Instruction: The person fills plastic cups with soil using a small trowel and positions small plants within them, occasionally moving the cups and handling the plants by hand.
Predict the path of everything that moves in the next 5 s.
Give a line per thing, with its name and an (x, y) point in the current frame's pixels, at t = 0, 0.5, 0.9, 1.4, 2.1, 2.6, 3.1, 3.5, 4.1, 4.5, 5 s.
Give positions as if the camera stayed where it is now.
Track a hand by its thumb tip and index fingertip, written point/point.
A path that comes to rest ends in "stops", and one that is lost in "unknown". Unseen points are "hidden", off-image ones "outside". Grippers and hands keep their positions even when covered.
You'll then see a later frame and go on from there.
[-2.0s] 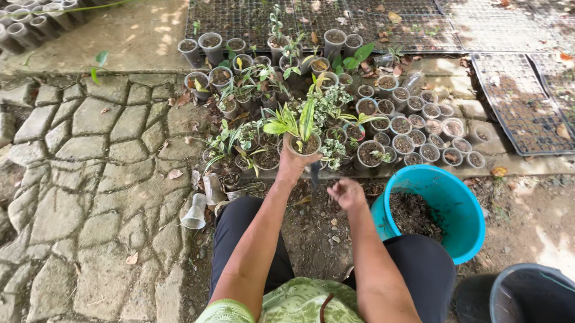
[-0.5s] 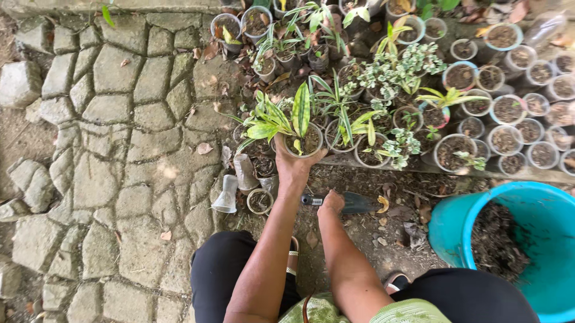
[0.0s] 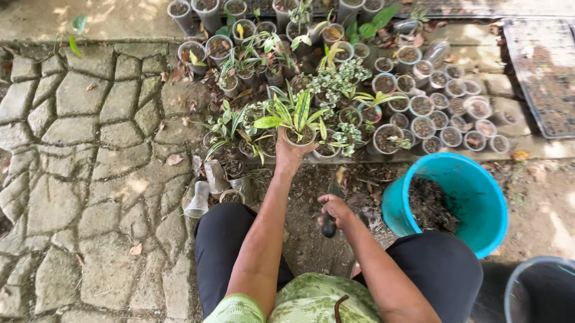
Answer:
clear plastic cup with yellow-green leafy plant: (298, 133) (326, 146) (324, 150) (334, 148) (344, 158) (343, 157) (346, 157) (345, 157) (339, 148) (329, 141) (346, 152)
small black-handled trowel: (333, 206) (353, 209) (366, 203) (400, 186) (446, 176) (458, 176) (446, 184) (441, 182) (449, 172) (377, 167) (375, 153)
left hand: (317, 145)/(295, 123) (342, 164)/(325, 135) (342, 164)/(322, 136) (352, 169)/(334, 132) (351, 184)/(348, 143) (354, 183)/(348, 144) (358, 182)/(351, 145) (358, 183)/(348, 150) (357, 162)/(336, 135) (352, 153)/(328, 127) (356, 176)/(354, 146)
right hand: (319, 207)/(317, 199) (348, 216)/(352, 193) (370, 222)/(377, 181) (397, 200)/(409, 169) (426, 181)/(400, 170) (429, 178)/(403, 166) (423, 183)/(397, 166) (410, 182)/(394, 171) (425, 169)/(409, 149) (374, 166)/(378, 152) (373, 146)/(366, 143)

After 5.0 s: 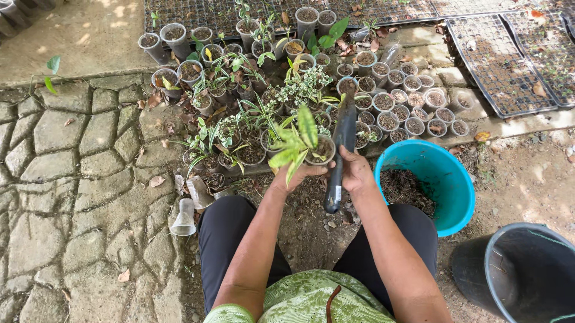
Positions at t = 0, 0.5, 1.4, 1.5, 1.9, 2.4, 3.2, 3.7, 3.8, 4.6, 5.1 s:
clear plastic cup with yellow-green leafy plant: (314, 150) (289, 146) (297, 156) (296, 155) (300, 162) (302, 161) (318, 167) (317, 162) (319, 167) (309, 194) (312, 196)
small black-handled trowel: (341, 148) (369, 148) (375, 148) (384, 146) (382, 148) (388, 151) (396, 141) (407, 149) (406, 156) (365, 186) (366, 186)
left hand: (326, 171)/(321, 144) (310, 153)/(300, 140) (294, 140)/(298, 130) (289, 138)/(298, 130) (302, 145)/(305, 133) (304, 148)/(308, 140) (313, 141)/(318, 139) (321, 167)/(313, 147) (323, 171)/(314, 149) (307, 193)/(299, 175) (314, 194)/(302, 179)
right hand: (339, 142)/(333, 140) (372, 153)/(363, 134) (349, 151)/(346, 147) (359, 148)/(351, 146) (351, 158)/(352, 155) (358, 158)/(359, 156) (366, 154)/(366, 153) (387, 153)/(371, 150) (388, 157)/(372, 154) (354, 182)/(345, 179) (353, 182)/(345, 181)

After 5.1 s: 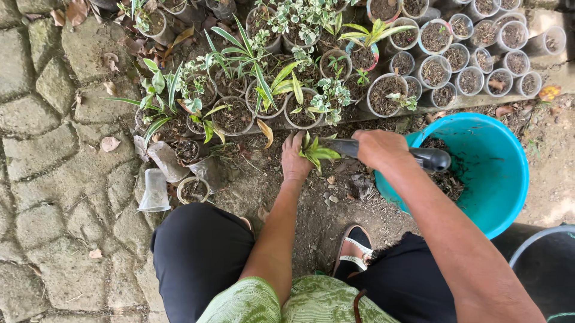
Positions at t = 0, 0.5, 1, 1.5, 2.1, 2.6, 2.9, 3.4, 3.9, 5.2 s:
clear plastic cup with yellow-green leafy plant: (311, 151) (300, 148) (302, 147) (306, 147) (307, 149) (307, 149) (309, 157) (312, 164) (309, 166) (305, 158)
small black-handled trowel: (382, 153) (371, 165) (367, 157) (364, 160) (366, 163) (366, 159) (370, 155) (368, 159) (375, 158) (365, 157)
left hand: (313, 148)/(300, 128) (304, 134)/(294, 130) (308, 136)/(304, 136) (311, 136)/(307, 139) (308, 138)/(305, 135) (313, 140)/(305, 130) (320, 160)/(302, 131) (311, 159)/(305, 135) (309, 163)/(312, 143) (295, 144)/(296, 133)
right hand: (366, 148)/(355, 142) (356, 157)/(352, 152) (349, 156)/(348, 156) (346, 160)/(347, 157) (349, 167)/(347, 163) (346, 163)/(347, 159) (354, 159)/(356, 157) (352, 162)/(353, 159) (359, 159)/(360, 158) (349, 160)/(350, 155)

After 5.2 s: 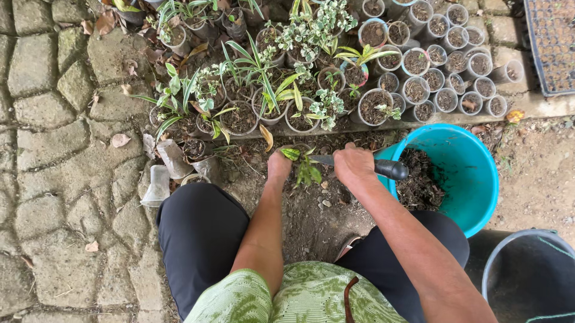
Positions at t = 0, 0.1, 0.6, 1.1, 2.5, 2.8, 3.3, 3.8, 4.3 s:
small black-handled trowel: (356, 164) (355, 163) (363, 163) (421, 162) (395, 190) (405, 193) (412, 180) (399, 187) (393, 192)
left hand: (292, 152)/(293, 142) (294, 150)/(292, 141) (272, 142)/(271, 137) (369, 142)/(369, 136) (365, 166)/(353, 152) (370, 156)/(362, 147) (374, 152)/(374, 151) (381, 148)/(384, 145) (381, 138)/(388, 136)
right hand: (341, 165)/(342, 162) (342, 166)/(342, 163) (349, 162)/(344, 159) (408, 157)/(397, 152) (390, 182)/(392, 188) (400, 186)/(398, 188) (410, 171)/(406, 171) (392, 179)/(391, 184) (386, 187)/(389, 194)

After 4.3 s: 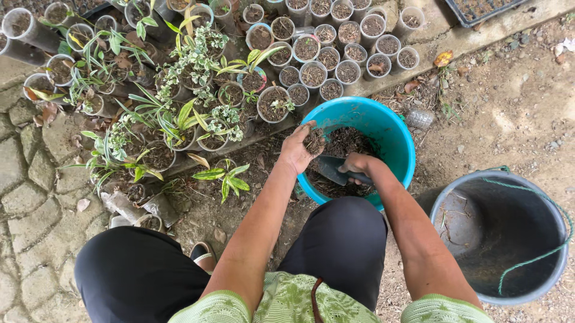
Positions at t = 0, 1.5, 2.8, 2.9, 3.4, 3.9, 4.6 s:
small black-handled trowel: (346, 172) (297, 145) (288, 156) stops
left hand: (307, 126)/(314, 121) (206, 165)/(209, 164) (247, 167)/(242, 163) (245, 167)/(240, 162) (247, 171)/(244, 160) (244, 175)/(239, 166) (244, 174)/(234, 158)
right hand: (337, 169)/(344, 175) (284, 144)/(292, 145) (276, 157)/(277, 154) (273, 157)/(278, 155) (277, 157)/(283, 159) (278, 158)/(279, 157) (274, 157)/(276, 153)

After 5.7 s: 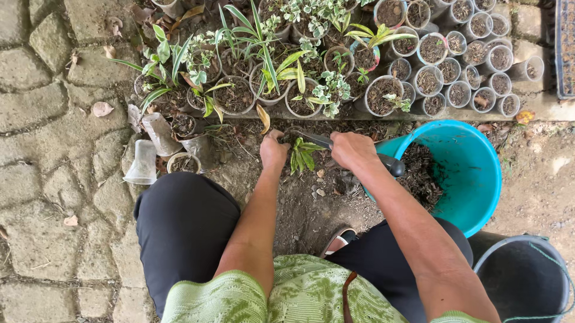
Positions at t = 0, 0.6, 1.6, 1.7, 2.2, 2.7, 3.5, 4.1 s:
small black-handled trowel: (350, 151) (352, 149) (359, 153) (361, 152) (363, 146) (360, 147) (367, 153) (386, 154)
left hand: (289, 145)/(281, 135) (288, 135)/(280, 133) (290, 151)/(278, 145) (292, 149)/(279, 142) (293, 133)/(297, 119) (286, 139)/(296, 124) (295, 148)/(299, 118) (310, 138)/(312, 115)
right hand: (337, 146)/(335, 144) (341, 145)/(338, 146) (341, 150)/(346, 147) (342, 148)/(348, 146) (346, 143)/(351, 142) (343, 143)/(347, 141) (350, 148)/(353, 144) (369, 146)/(374, 144)

